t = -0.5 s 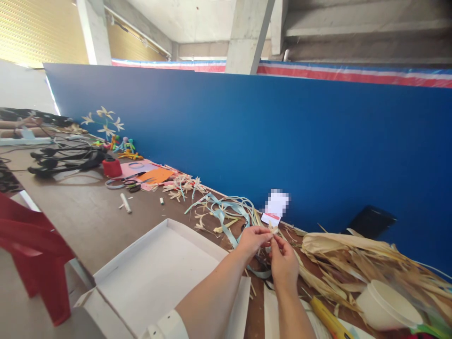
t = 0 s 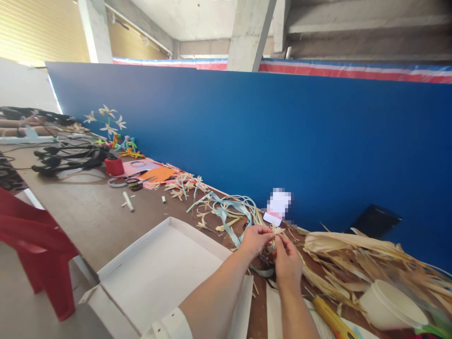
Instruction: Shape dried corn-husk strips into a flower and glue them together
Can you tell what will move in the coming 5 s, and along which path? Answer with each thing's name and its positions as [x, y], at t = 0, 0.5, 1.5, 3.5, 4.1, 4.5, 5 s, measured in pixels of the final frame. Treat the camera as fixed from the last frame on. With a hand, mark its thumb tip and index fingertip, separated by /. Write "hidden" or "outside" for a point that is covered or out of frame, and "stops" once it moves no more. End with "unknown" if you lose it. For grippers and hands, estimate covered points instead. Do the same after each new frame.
yellow hot glue gun: [336, 322] [336, 322] [336, 322] [356, 281] [328, 259] [313, 247] [303, 256]
left hand: [275, 235]/[273, 233] [276, 238]/[275, 235] [275, 239]/[274, 238] [283, 238]/[279, 239] [271, 224]/[268, 227] stops
right hand: [277, 237]/[277, 235] [279, 237]/[277, 238] [278, 237]/[277, 238] [333, 289]/[335, 279] unknown

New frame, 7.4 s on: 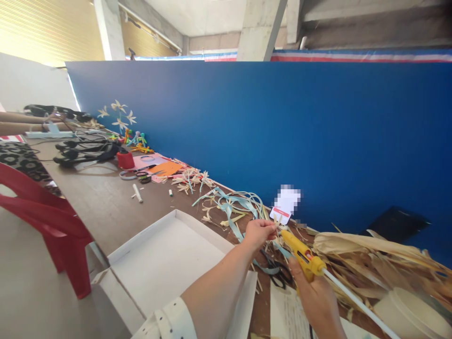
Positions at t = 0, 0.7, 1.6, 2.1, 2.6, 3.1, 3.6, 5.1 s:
right hand: [293, 258]/[295, 256] [294, 258]/[296, 257] [293, 259]/[295, 260] [293, 258]/[295, 260] [294, 257]/[295, 256] [293, 257]/[295, 261] [293, 258]/[294, 258] [293, 259]/[294, 272]

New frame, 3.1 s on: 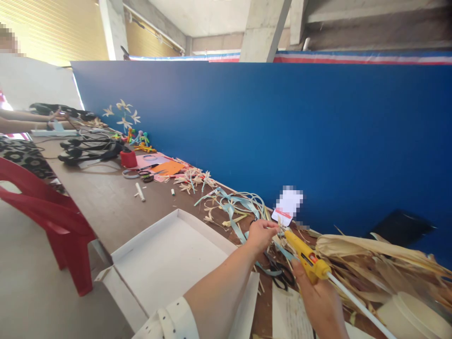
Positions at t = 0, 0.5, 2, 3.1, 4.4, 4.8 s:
yellow hot glue gun: [308, 258] [307, 258] [307, 259] [307, 259] hidden [339, 321]
right hand: [295, 259]/[297, 263] [296, 259]/[297, 259] [296, 261]/[296, 274] [294, 261]/[298, 264] unknown

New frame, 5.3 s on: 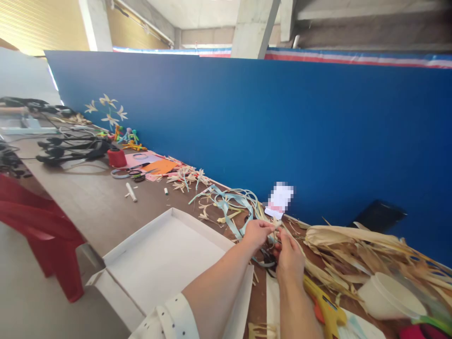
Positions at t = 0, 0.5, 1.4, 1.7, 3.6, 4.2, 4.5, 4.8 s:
small corn-husk flower: [276, 227] [282, 224] [279, 223] [280, 223] [285, 229] stops
yellow hot glue gun: [327, 308] [327, 308] [327, 312] [346, 322] stops
left hand: [276, 229]/[276, 230] [275, 220]/[275, 222] [276, 225]/[275, 225] [276, 225]/[275, 225] [283, 231]/[282, 231] stops
right hand: [284, 230]/[280, 229] [255, 264]/[243, 242] [328, 329]/outside outside unknown

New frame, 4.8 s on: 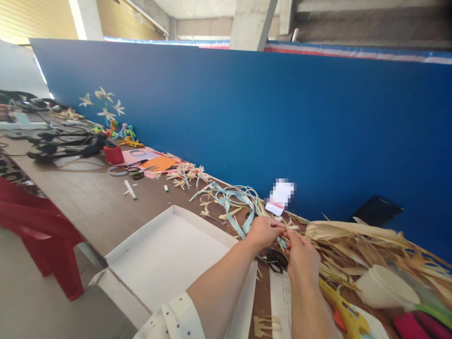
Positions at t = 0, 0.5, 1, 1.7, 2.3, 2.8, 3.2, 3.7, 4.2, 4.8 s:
left hand: [285, 230]/[285, 228] [284, 226]/[285, 227] [285, 227]/[285, 226] [287, 226]/[286, 227] [286, 227]/[285, 228] [282, 230]/[284, 233] [281, 229]/[282, 232] [284, 232]/[284, 234] [285, 227]/[285, 227] [286, 219]/[283, 227]

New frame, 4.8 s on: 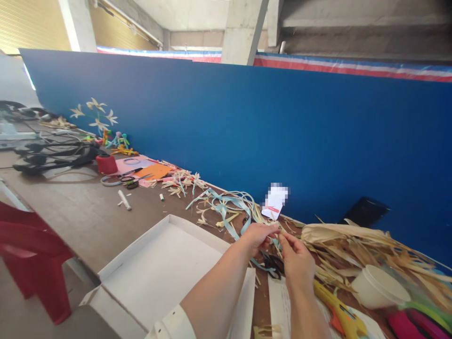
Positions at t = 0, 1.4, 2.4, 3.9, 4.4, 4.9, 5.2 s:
left hand: [281, 224]/[279, 232] [281, 224]/[277, 227] [284, 228]/[281, 228] stops

